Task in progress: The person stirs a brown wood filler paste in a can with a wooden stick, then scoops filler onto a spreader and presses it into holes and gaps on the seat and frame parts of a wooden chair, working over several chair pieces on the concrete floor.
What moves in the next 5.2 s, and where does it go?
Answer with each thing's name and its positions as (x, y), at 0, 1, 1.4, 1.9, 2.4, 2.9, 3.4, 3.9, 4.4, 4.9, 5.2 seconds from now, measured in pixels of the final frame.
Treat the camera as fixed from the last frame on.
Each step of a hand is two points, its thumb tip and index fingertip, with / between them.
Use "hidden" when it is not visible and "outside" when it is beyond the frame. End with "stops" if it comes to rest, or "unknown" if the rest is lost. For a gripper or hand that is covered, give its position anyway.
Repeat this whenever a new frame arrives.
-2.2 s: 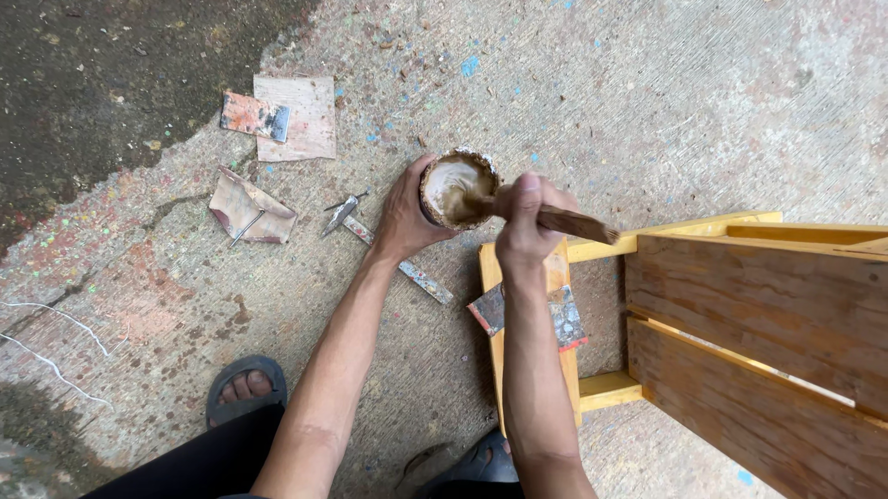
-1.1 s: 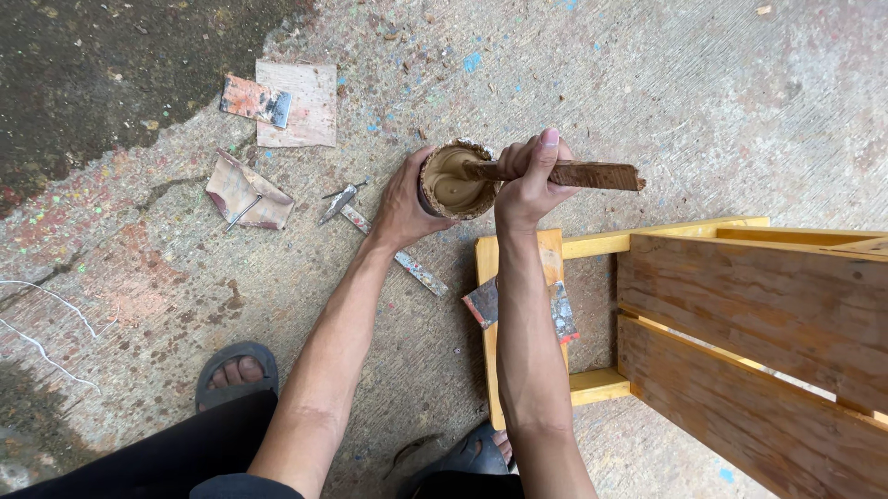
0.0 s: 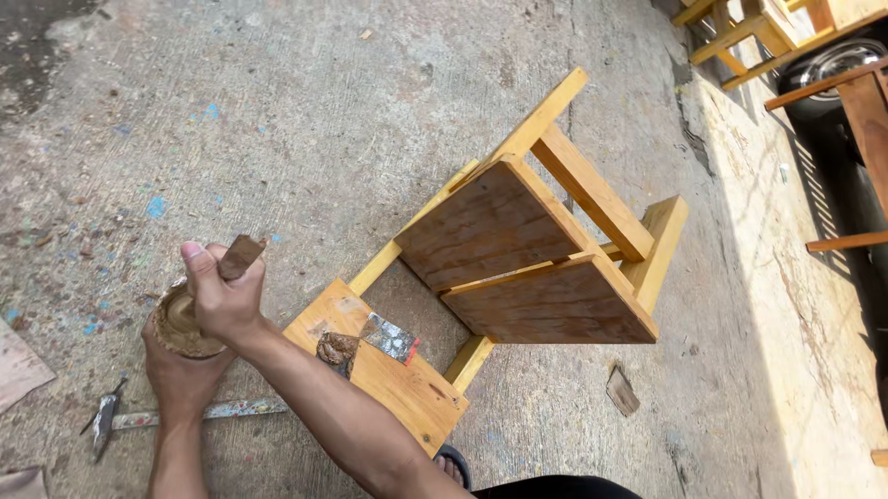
wooden stirring stick: (219, 274) (279, 280) (318, 273) (324, 260) (330, 252) (310, 248) (314, 255) (344, 247) (333, 258) (364, 215) (345, 209)
left hand: (245, 338)/(166, 305) (268, 327)/(188, 295) (283, 322)/(199, 288) (290, 319)/(206, 284) (295, 317)/(210, 280) (293, 314)/(211, 279) (287, 316)/(202, 284) (297, 316)/(212, 279) (300, 313)/(212, 276) (309, 305)/(221, 267) (306, 305)/(219, 267)
right hand: (190, 249)/(205, 290) (251, 253)/(264, 288) (290, 245)/(298, 274) (293, 235)/(301, 265) (303, 229)/(309, 260) (270, 232)/(289, 263) (275, 244)/(298, 270) (305, 235)/(322, 262) (315, 223)/(333, 255) (324, 201)/(343, 231) (310, 193)/(329, 221)

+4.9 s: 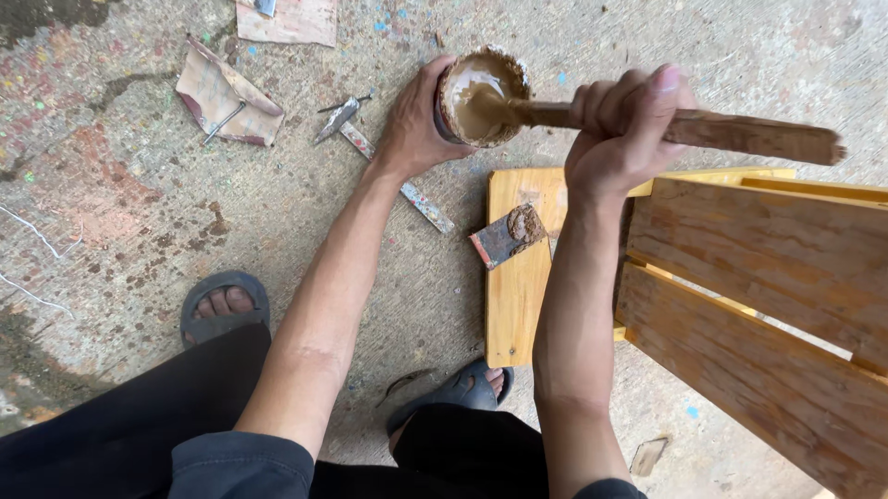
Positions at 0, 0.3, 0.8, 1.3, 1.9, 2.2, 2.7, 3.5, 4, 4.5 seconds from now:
wooden stirring stick: (652, 123) (637, 101) (622, 129) (599, 132) (603, 107) (604, 110) (610, 129) (561, 105) (568, 77) (599, 124)
left hand: (475, 155)/(448, 56) (475, 154)/(448, 55) (472, 156)/(445, 58) (471, 159)/(444, 61) (467, 156)/(438, 60) (462, 157)/(436, 61) (463, 157)/(434, 62) (461, 155)/(432, 60) (458, 158)/(433, 64) (451, 152)/(425, 62)
right hand: (639, 73)/(609, 121) (629, 53)/(603, 99) (621, 86)/(590, 132) (599, 89)/(568, 137) (605, 64)/(576, 110) (593, 71)/(562, 113) (609, 89)/(568, 129) (552, 65)/(527, 102) (543, 37)/(523, 86) (561, 77)/(536, 113)

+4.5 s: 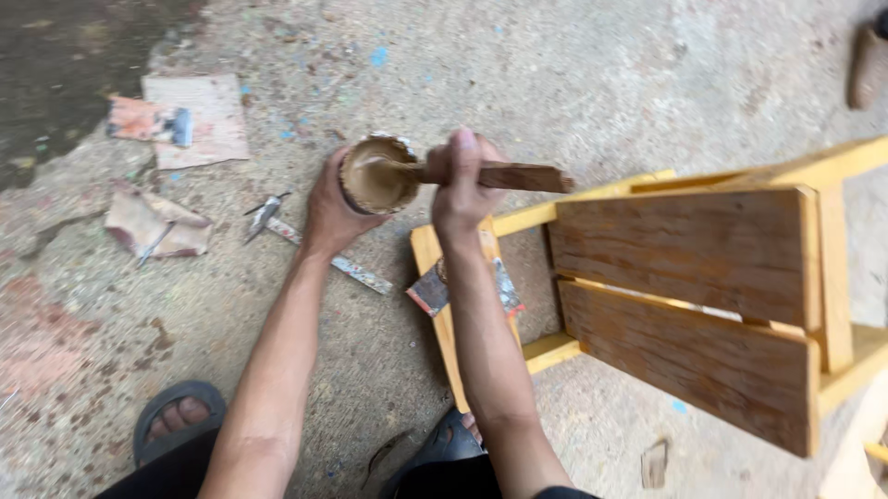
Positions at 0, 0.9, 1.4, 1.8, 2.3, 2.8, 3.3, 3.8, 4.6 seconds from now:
wooden stirring stick: (477, 175) (429, 178) (437, 172) (434, 195) (478, 180) (446, 85) (363, 121) stops
wide scraper with lump of filler: (431, 288) (431, 288) (431, 288) (431, 288) (431, 288) (431, 288) (431, 288) (432, 281) (460, 274)
narrow scraper with orange edge: (506, 288) (506, 288) (506, 288) (506, 288) (506, 288) (506, 288) (506, 288) (525, 304) (573, 310)
left hand: (391, 217)/(348, 146) (366, 210)/(313, 136) (375, 212)/(324, 139) (383, 215)/(337, 144) (395, 213)/(348, 143) (369, 192)/(314, 120) (367, 234)/(337, 213) (411, 290)/(399, 277) (425, 278)/(429, 255)
right hand: (458, 137)/(447, 170) (391, 142)/(383, 181) (411, 135)/(405, 172) (413, 154)/(407, 192) (487, 136)/(473, 168) (428, 74)/(439, 102) (490, 300)/(511, 284) (497, 310)/(502, 308) (490, 312)/(495, 286)

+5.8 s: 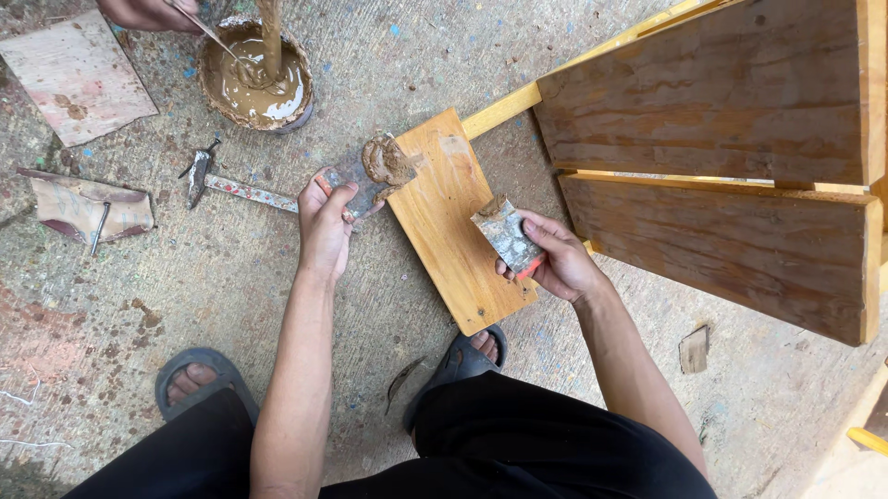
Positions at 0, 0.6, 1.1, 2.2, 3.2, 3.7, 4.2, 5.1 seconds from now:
wide scraper with lump of filler: (366, 177) (340, 168) (350, 163) (350, 162) (349, 161) (356, 166) (358, 154) (370, 163)
narrow scraper with orange edge: (508, 238) (519, 202) (415, 179) (431, 176) (435, 229) (431, 176) (470, 243) (498, 297)
left hand: (352, 185)/(352, 172) (329, 184)/(325, 172) (345, 181)/(341, 178) (348, 174)/(346, 169) (341, 174)/(339, 168) (346, 178)/(343, 169) (351, 175)/(343, 172) (357, 166)/(351, 163)
right hand: (529, 224)/(501, 214) (529, 207)/(530, 204) (445, 198)/(423, 171) (475, 186)/(438, 175) (475, 222)/(436, 221) (478, 188)/(439, 181) (509, 272)/(476, 253) (537, 297)/(496, 280)

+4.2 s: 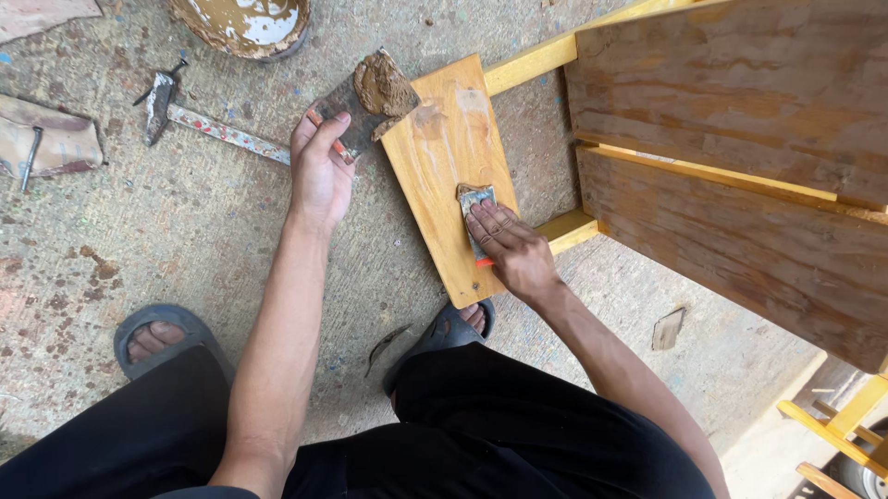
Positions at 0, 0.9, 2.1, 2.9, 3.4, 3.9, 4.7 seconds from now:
wide scraper with lump of filler: (361, 107) (369, 100) (372, 96) (376, 99) stops
narrow scraper with orange edge: (477, 222) (496, 263) (505, 235) (505, 218) (494, 239) (483, 202) (503, 208)
left hand: (342, 120)/(332, 115) (349, 110)/(342, 106) (352, 105)/(340, 106) (358, 110)/(348, 105) (359, 110)/(351, 101) (359, 112)/(350, 107) (364, 112)/(349, 111)
right hand: (502, 242)/(470, 219) (528, 270)/(488, 250) (531, 249)/(497, 224) (530, 220)/(493, 199) (526, 247)/(490, 223) (500, 213)/(471, 188) (518, 214)/(488, 192)

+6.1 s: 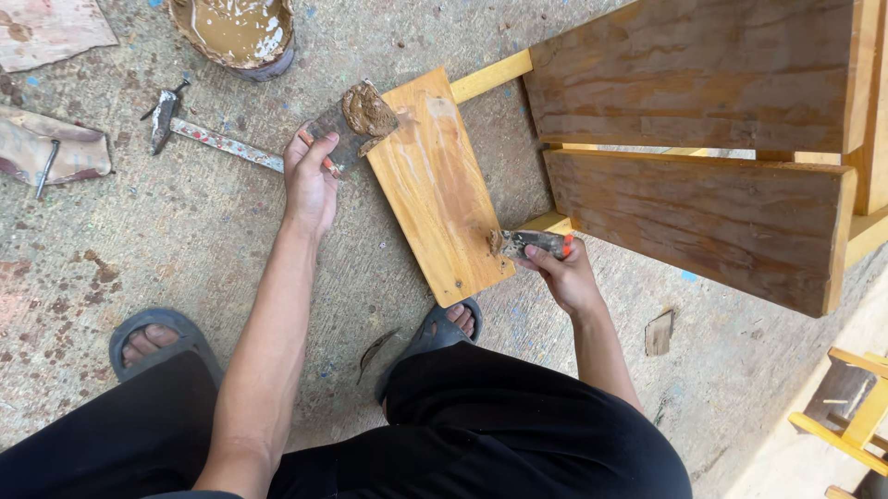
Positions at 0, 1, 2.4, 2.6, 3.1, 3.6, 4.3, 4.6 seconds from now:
wide scraper with lump of filler: (347, 128) (344, 115) (341, 107) (343, 106) (343, 109) (323, 104) (351, 104) (348, 105)
narrow scraper with orange edge: (531, 245) (485, 302) (502, 281) (489, 238) (483, 239) (459, 232) (488, 220) (488, 259)
left hand: (331, 138)/(323, 128) (325, 124)/(326, 99) (324, 114)/(320, 95) (323, 117)/(320, 98) (324, 119)/(318, 107) (314, 108)/(293, 118) (334, 115)/(331, 101) (331, 116)/(327, 101)
right hand: (531, 249)/(526, 240) (501, 311)/(483, 282) (519, 288)/(492, 267) (519, 254)/(490, 232) (502, 251)/(475, 234) (471, 250)/(451, 228) (507, 232)/(479, 208) (519, 273)/(485, 249)

